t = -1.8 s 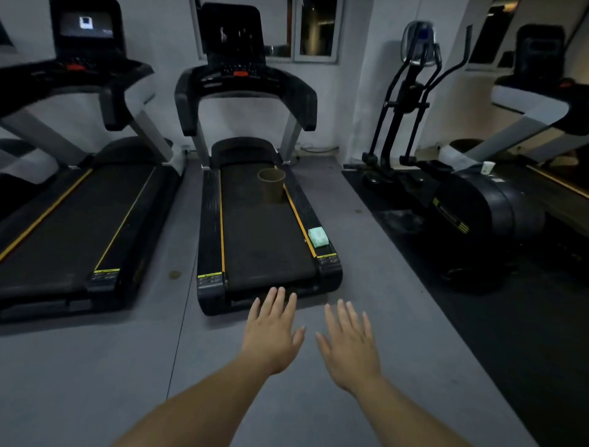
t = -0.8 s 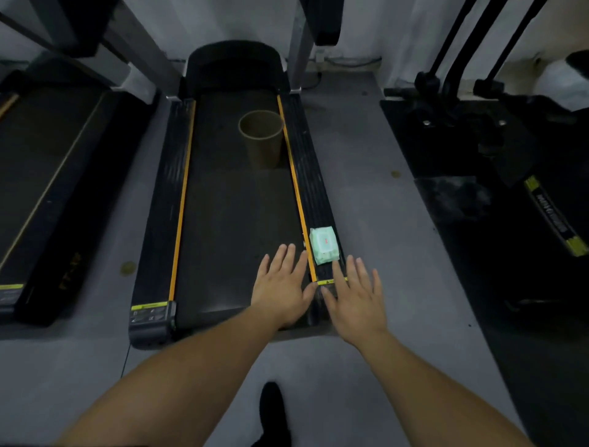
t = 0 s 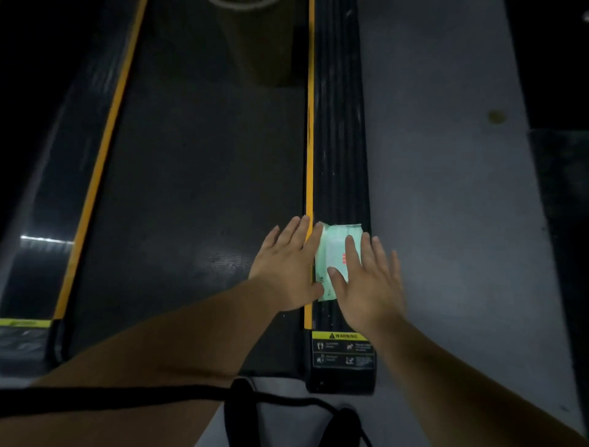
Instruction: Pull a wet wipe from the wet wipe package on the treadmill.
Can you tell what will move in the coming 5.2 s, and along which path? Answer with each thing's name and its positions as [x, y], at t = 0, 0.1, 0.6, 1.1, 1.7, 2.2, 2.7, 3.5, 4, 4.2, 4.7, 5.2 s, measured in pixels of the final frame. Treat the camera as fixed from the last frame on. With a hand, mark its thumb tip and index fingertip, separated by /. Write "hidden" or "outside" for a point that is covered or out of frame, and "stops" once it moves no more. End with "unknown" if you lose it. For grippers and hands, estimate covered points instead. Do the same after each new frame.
white wet wipe: hidden hidden hidden hidden hidden hidden hidden hidden [359, 244] [369, 263] [390, 306] [388, 312]
left hand: [323, 278]/[318, 218] [325, 282]/[319, 220] [336, 282]/[329, 223] [335, 285]/[329, 224] [340, 282]/[331, 225] [339, 283]/[332, 225] [339, 282]/[332, 225] [340, 281]/[331, 224] [338, 283]/[331, 225] [346, 273]/[331, 225] [339, 248]/[317, 213] [326, 248]/[317, 216]
right hand: [333, 264]/[354, 231] [329, 260]/[351, 234] [336, 253]/[351, 241] [342, 257]/[350, 250] [341, 268]/[339, 262] [346, 280]/[348, 273] [341, 274]/[345, 269] [345, 254]/[345, 265] [378, 231]/[373, 239] unknown

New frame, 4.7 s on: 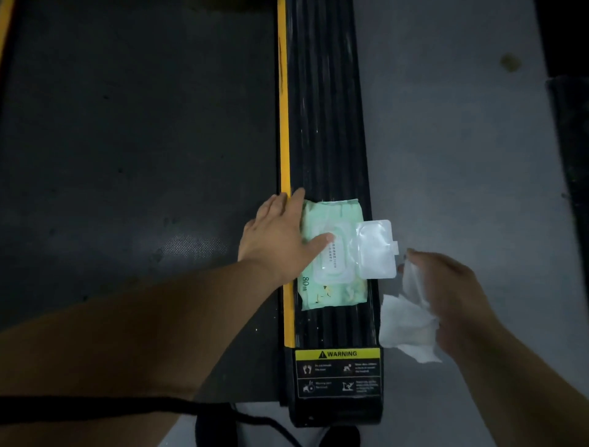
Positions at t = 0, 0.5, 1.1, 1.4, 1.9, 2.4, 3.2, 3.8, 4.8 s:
green wet wipe package: [332, 254] [333, 255] [332, 268] stops
white wet wipe: [410, 318] [405, 325] [360, 238] [367, 252] [372, 263] [356, 233] [373, 236] [372, 237] [374, 250]
left hand: [331, 234]/[298, 184] [312, 234]/[296, 189] [382, 209]/[368, 230] [383, 199]/[367, 218] [372, 217]/[367, 243] [360, 250]/[370, 236] [345, 207]/[343, 215] [353, 206]/[344, 218] [373, 218]/[369, 229]
right hand: [411, 252]/[413, 273] [327, 297]/[317, 249] [380, 202]/[377, 182] [388, 214]/[379, 201] [376, 216]/[367, 219] [376, 206]/[352, 215] [422, 212]/[411, 225] [400, 227]/[405, 232] [406, 203]/[397, 178]

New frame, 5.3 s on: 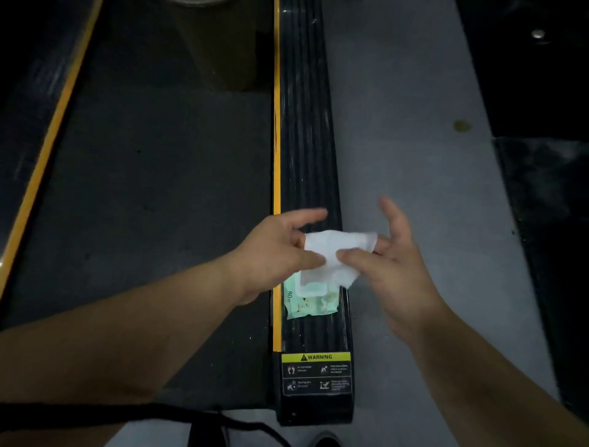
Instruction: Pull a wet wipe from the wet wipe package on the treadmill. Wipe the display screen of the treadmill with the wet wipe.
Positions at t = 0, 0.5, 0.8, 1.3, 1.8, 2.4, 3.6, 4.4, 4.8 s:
white wet wipe: [335, 257] [303, 212] [220, 76] hidden hidden hidden hidden hidden hidden
left hand: [321, 261]/[324, 216] [281, 201]/[285, 214] [146, 111]/[127, 44] unknown
right hand: [341, 255]/[370, 201] [298, 221]/[302, 212] [216, 74]/[212, 83] unknown

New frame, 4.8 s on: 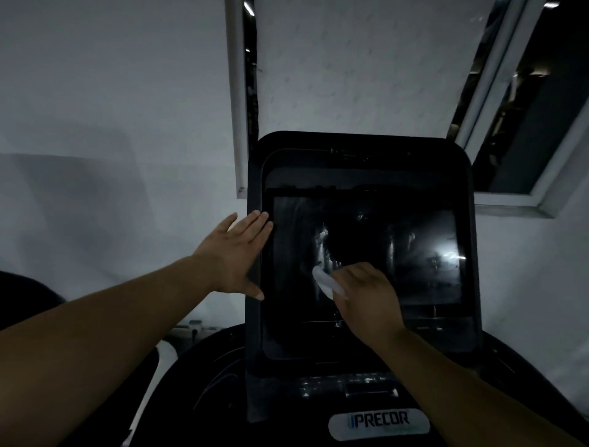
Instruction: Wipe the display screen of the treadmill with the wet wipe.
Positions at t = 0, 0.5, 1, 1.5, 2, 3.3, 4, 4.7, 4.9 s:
white wet wipe: [328, 282] [271, 195] [281, 229] [282, 224] [290, 281] [299, 252] [302, 212] [312, 221] [316, 230]
left hand: [269, 294]/[270, 218] [274, 283]/[265, 212] [269, 281]/[263, 210] [269, 281]/[265, 211] [269, 283]/[268, 213] [269, 283]/[269, 213] [269, 284]/[270, 214] [279, 285]/[275, 213] [301, 284]/[292, 212]
right hand: [335, 281]/[343, 291] [291, 195]/[288, 194] [281, 251]/[279, 228] [285, 244]/[278, 226] [294, 303]/[287, 283] [303, 277]/[297, 252] [300, 238]/[301, 218] [314, 244]/[311, 224] [316, 255]/[313, 233]

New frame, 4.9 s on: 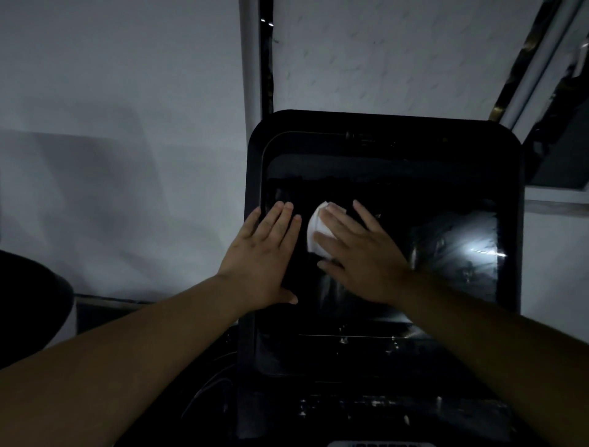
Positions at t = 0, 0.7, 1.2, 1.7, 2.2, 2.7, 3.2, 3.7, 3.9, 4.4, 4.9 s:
white wet wipe: [324, 229] [337, 224] [348, 267] [354, 282] [352, 245] [344, 221] [344, 241] [340, 272] [360, 225] [369, 238] [390, 219]
left hand: [302, 293]/[296, 208] [320, 280]/[306, 197] [324, 194]/[332, 167] [300, 196]/[327, 172] [290, 193]/[328, 173] [306, 203]/[330, 174] [312, 203]/[331, 172] stops
right hand: [323, 259]/[321, 232] [333, 254]/[336, 226] [345, 293]/[347, 269] [359, 317]/[350, 284] [355, 276]/[348, 244] [345, 247]/[344, 220] [347, 270]/[343, 241] [344, 302]/[337, 271] [357, 252]/[358, 223] [367, 266]/[366, 238] [365, 238]/[380, 212]

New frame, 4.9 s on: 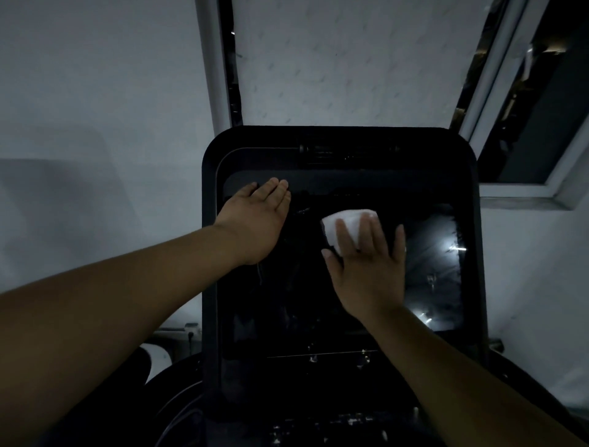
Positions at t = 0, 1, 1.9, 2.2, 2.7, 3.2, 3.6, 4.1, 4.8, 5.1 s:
white wet wipe: [351, 229] [369, 215] [383, 224] [438, 218] [430, 220] [428, 228] [397, 245] [388, 258] [435, 253] [413, 280]
left hand: [273, 219]/[288, 184] [271, 224]/[289, 184] [361, 220]/[374, 187] [357, 214]/[374, 187] [354, 215]/[373, 188] [360, 263]/[372, 200] [346, 300]/[357, 233] [349, 307]/[356, 233] stops
right hand: [326, 251]/[342, 223] [344, 235]/[353, 206] [352, 247]/[358, 226] [410, 231]/[421, 209] [402, 235]/[419, 216] [403, 251]/[414, 225] [388, 273]/[388, 244] [383, 286]/[381, 255] [406, 273]/[420, 246] [398, 305]/[407, 276]

